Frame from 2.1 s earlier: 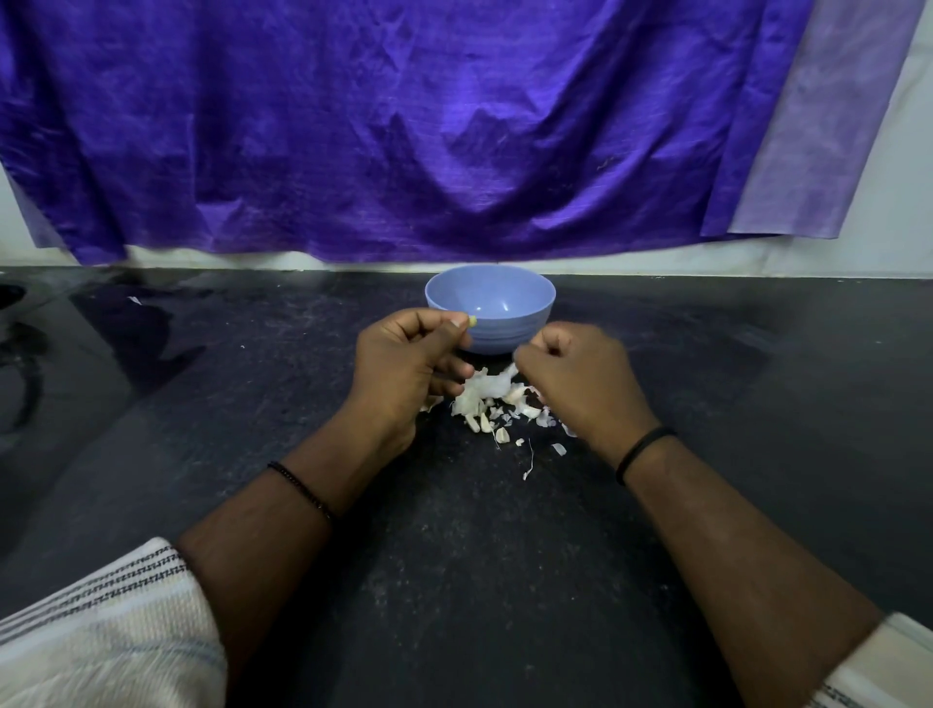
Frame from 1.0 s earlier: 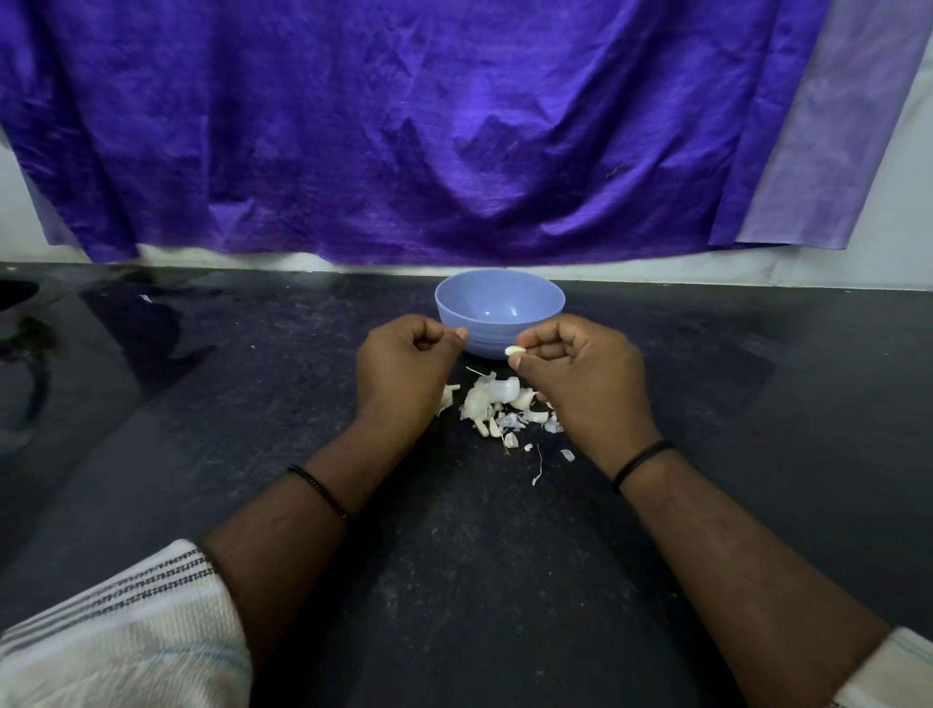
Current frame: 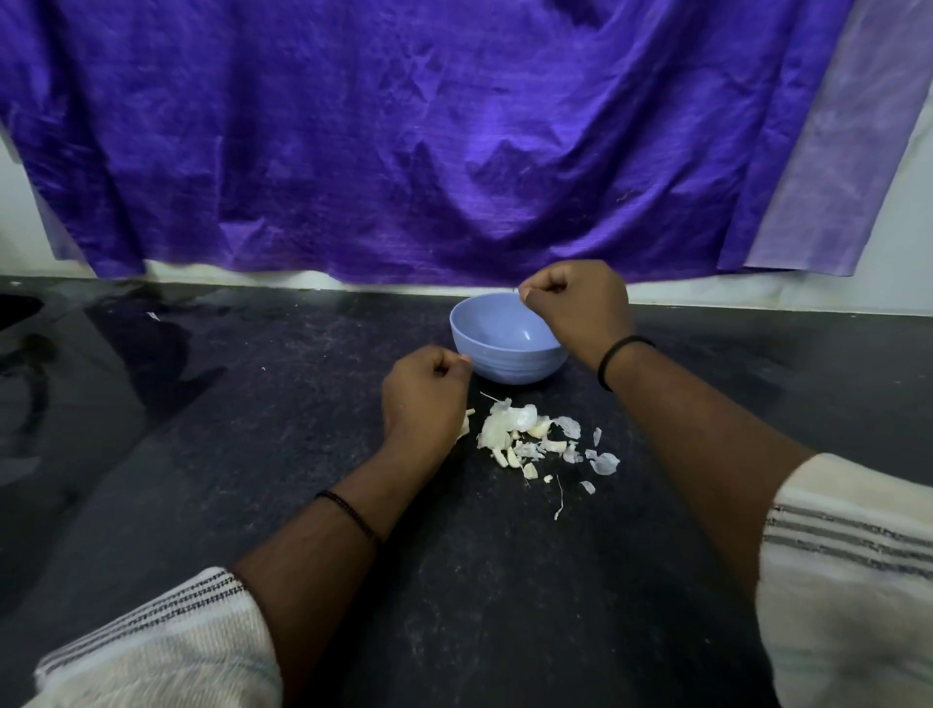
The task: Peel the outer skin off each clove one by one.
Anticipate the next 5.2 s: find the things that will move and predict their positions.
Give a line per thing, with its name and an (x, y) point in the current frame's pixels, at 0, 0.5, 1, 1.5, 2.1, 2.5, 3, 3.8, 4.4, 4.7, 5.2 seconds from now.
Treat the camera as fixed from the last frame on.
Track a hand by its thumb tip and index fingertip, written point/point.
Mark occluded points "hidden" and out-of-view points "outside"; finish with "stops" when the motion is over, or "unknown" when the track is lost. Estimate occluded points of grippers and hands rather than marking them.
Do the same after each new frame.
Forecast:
pale garlic clove: (539, 428) (539, 428) (546, 417) (539, 391) (532, 385) (555, 379) (547, 390) (543, 387) (538, 388) (539, 383) (548, 361)
left hand: (463, 353)/(469, 372) (475, 360)/(475, 372) (511, 388)/(506, 389) (534, 400)/(534, 392) (525, 390)/(526, 408) (524, 411)/(517, 420) (531, 414)/(512, 417) (527, 386)/(536, 390) (524, 385)/(533, 397) (514, 384)/(525, 390) (507, 381)/(514, 388)
right hand: (532, 289)/(524, 294) (557, 408)/(561, 421) (541, 427)/(541, 416) (546, 397)/(546, 379) (533, 390)/(538, 386) (558, 378)/(558, 361) (553, 386)/(555, 386) (547, 384)/(553, 385) (542, 386)/(545, 386) (542, 381)/(543, 382) (550, 361)/(545, 361)

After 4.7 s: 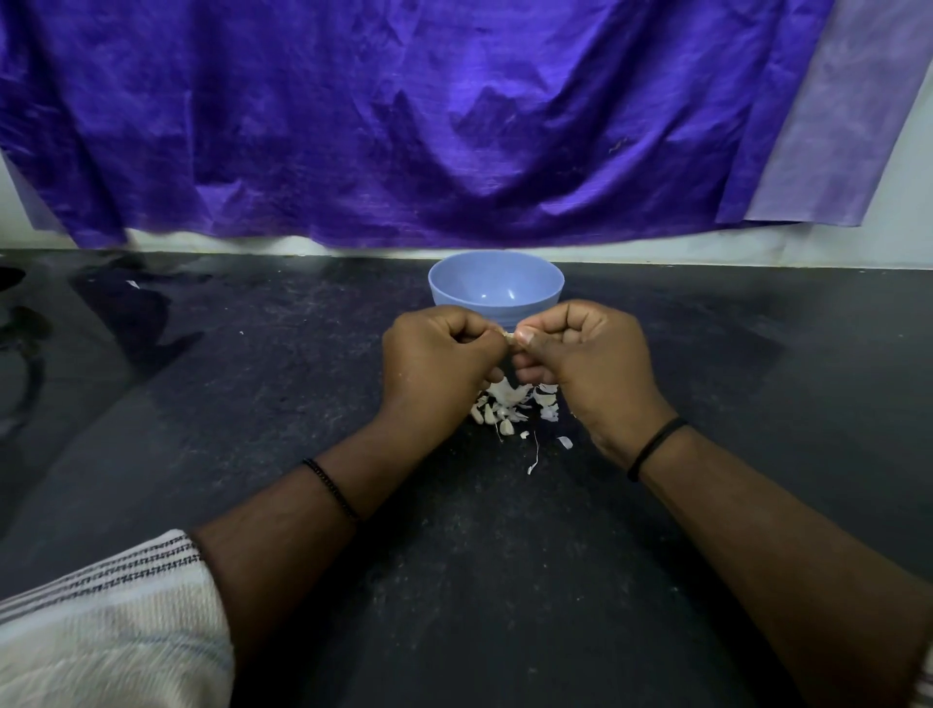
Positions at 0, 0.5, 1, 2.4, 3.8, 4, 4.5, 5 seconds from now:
pale garlic clove: (513, 336) (521, 310) (525, 308) (520, 322) (515, 324) (514, 321) (491, 308) (496, 318)
left hand: (490, 338)/(501, 344) (484, 336)/(489, 342) (517, 327)/(524, 302) (488, 333)/(512, 334) (500, 322)/(515, 345) (499, 320)/(514, 339) (482, 310)/(496, 324) (484, 317)/(497, 326)
right hand: (518, 334)/(518, 335) (525, 311)/(519, 312) (528, 309)/(516, 307) (530, 325)/(525, 331) (528, 329)/(526, 334) (527, 329)/(525, 334) (546, 318)/(538, 321) (526, 345)/(526, 338)

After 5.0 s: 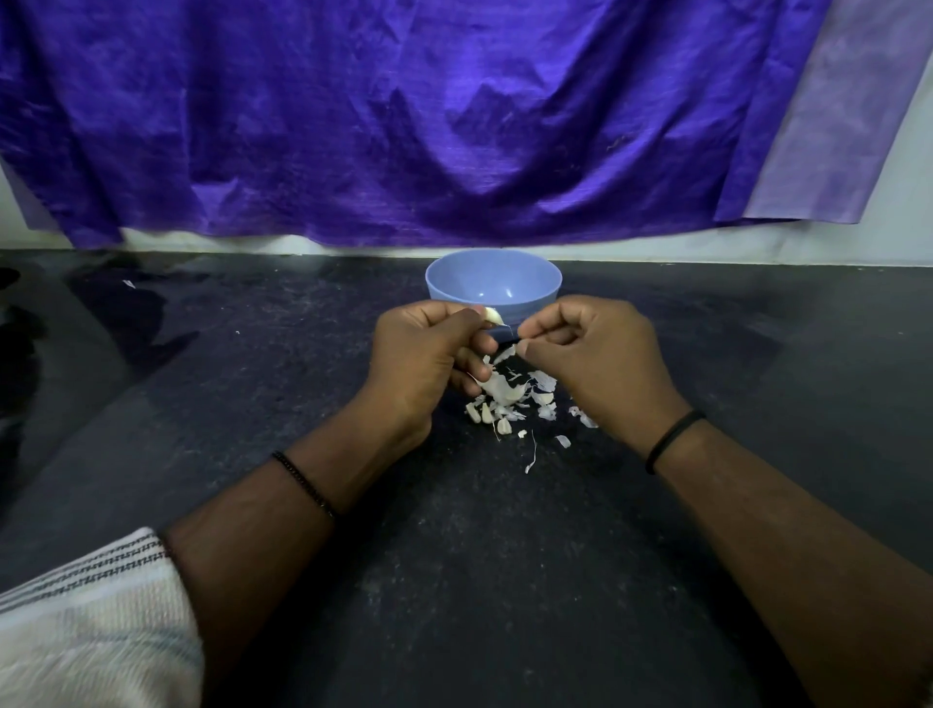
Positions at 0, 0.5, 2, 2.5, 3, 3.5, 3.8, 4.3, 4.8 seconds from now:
pale garlic clove: (493, 315) (506, 325) (496, 336) (498, 345) (499, 353) (498, 352) (502, 350) stops
left hand: (480, 315)/(494, 324) (487, 324)/(498, 337) (501, 340)/(494, 359) (497, 357)/(490, 367) (494, 367)/(490, 372) (496, 361)/(488, 369) (503, 354)/(494, 369) (507, 348)/(505, 363) (506, 348)/(505, 364)
right hand: (522, 343)/(523, 336) (520, 334)/(519, 340) (514, 350)/(528, 356) (505, 342)/(504, 333) (506, 346)/(506, 351) (512, 347)/(514, 349) (518, 337)/(517, 342) (513, 345)/(516, 347) (526, 339)/(528, 337)

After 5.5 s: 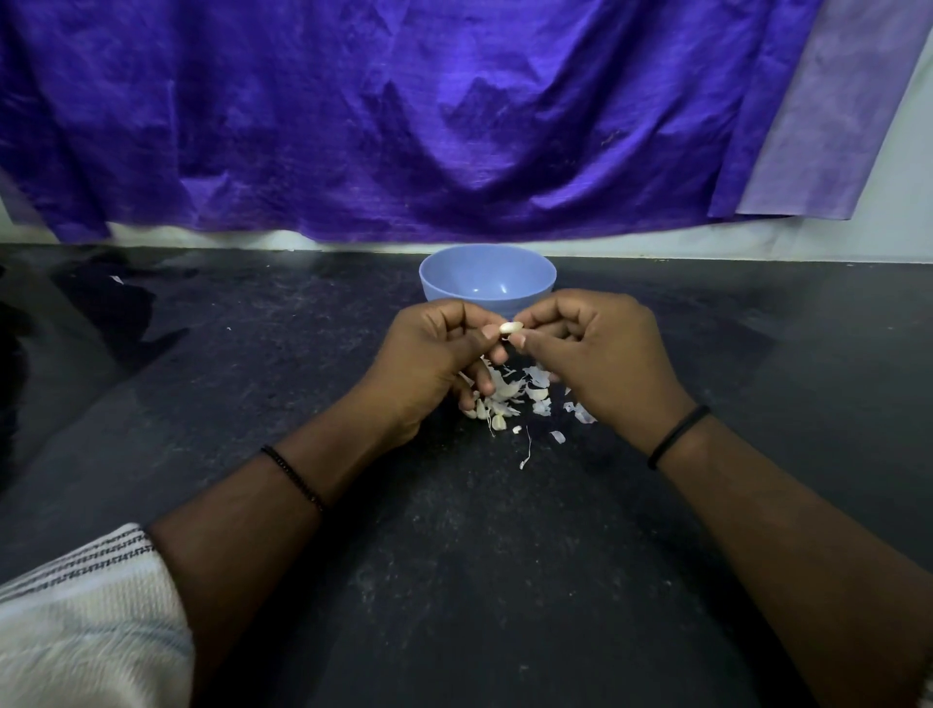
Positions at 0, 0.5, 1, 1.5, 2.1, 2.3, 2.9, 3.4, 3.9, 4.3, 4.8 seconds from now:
left hand: (494, 333)/(503, 336) (493, 332)/(495, 333) (495, 342)/(499, 343) (487, 343)/(491, 343) (485, 331)/(494, 335) (485, 329)/(496, 334) (489, 334)/(494, 332) (486, 337)/(490, 345) (490, 339)/(494, 348) (486, 337)/(489, 348) (481, 322)/(492, 316)
right hand: (512, 335)/(515, 329) (518, 333)/(517, 325) (513, 343)/(511, 335) (508, 342)/(509, 334) (512, 339)/(513, 326) (508, 334)/(514, 329) (506, 339)/(512, 330) (499, 351)/(507, 342) (513, 339)/(499, 325) (519, 317)/(515, 306) (514, 323)/(512, 317)

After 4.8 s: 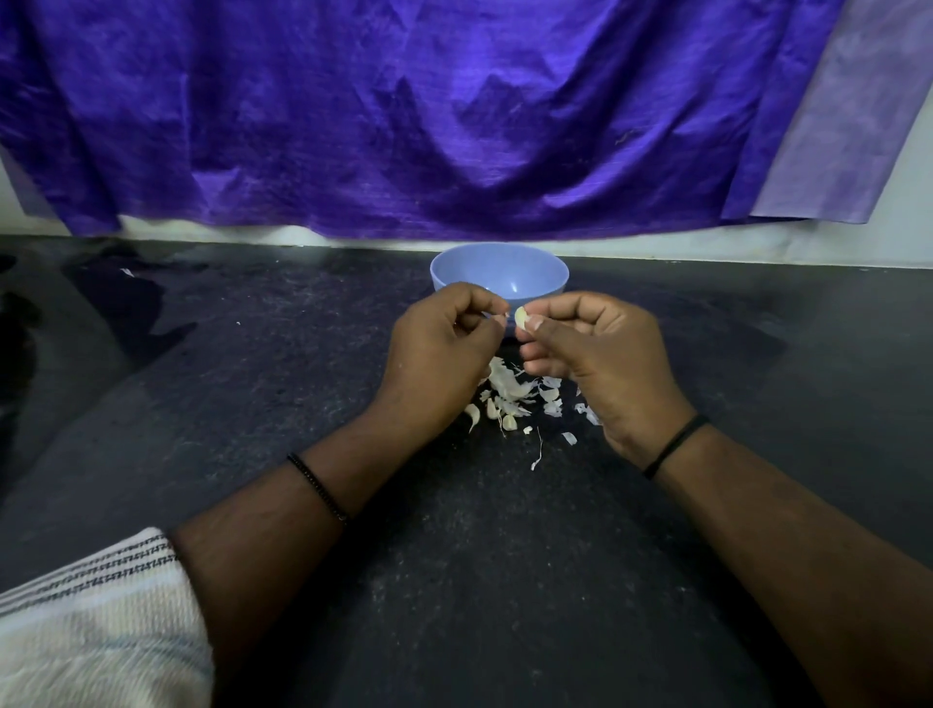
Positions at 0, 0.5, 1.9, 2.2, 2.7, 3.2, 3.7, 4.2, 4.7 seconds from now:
left hand: (493, 321)/(505, 315) (507, 324)/(514, 332) (494, 327)/(499, 341) (475, 323)/(473, 351) (507, 329)/(511, 332) (500, 319)/(497, 328) (504, 333)/(506, 337) (504, 332)/(507, 347) (500, 318)/(496, 347)
right hand: (527, 323)/(525, 317) (514, 331)/(517, 327) (527, 319)/(517, 303) (519, 317)/(522, 319) (533, 323)/(524, 320) (536, 326)/(538, 332) (524, 329)/(524, 333) (522, 328)/(528, 349) (516, 318)/(526, 342)

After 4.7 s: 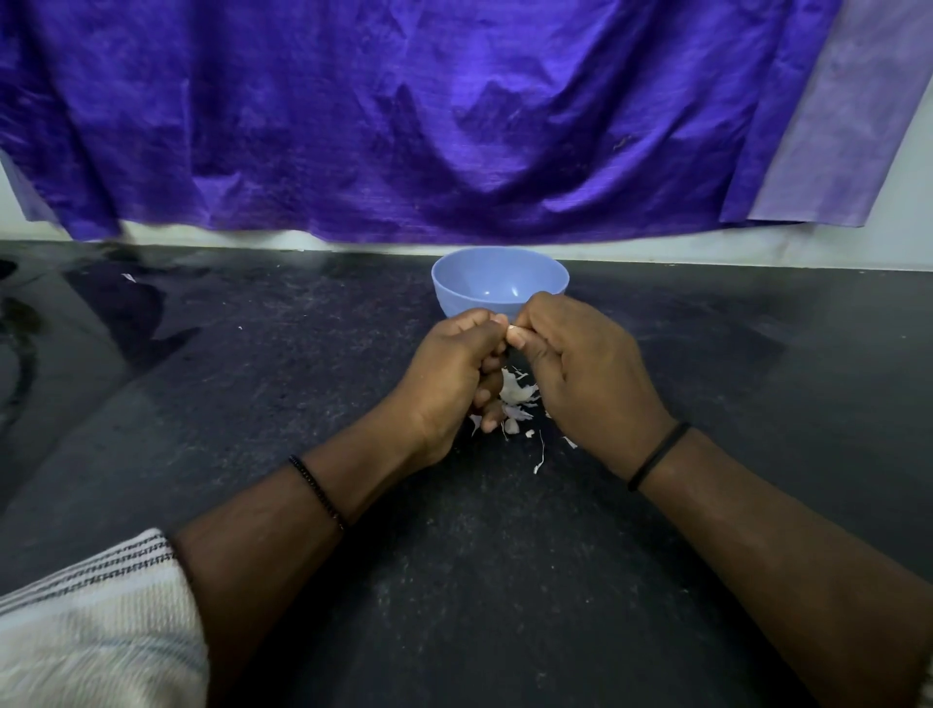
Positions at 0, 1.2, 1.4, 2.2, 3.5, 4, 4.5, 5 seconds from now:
pale garlic clove: (507, 327) (536, 343) (503, 319) (525, 318) (520, 333) (521, 332) (520, 334) (517, 340)
left hand: (502, 323)/(499, 351) (524, 322)/(521, 360) (489, 303)/(482, 342) (506, 332)/(511, 336) (504, 341)/(508, 355) (507, 335)/(509, 345) (490, 333)/(499, 344) (483, 323)/(489, 333)
right hand: (518, 323)/(528, 346) (541, 306)/(541, 360) (524, 312)/(514, 331) (532, 319)/(527, 323) (524, 337)/(522, 336) (525, 331)/(512, 333) (519, 333)/(509, 336) (517, 335)/(504, 340)

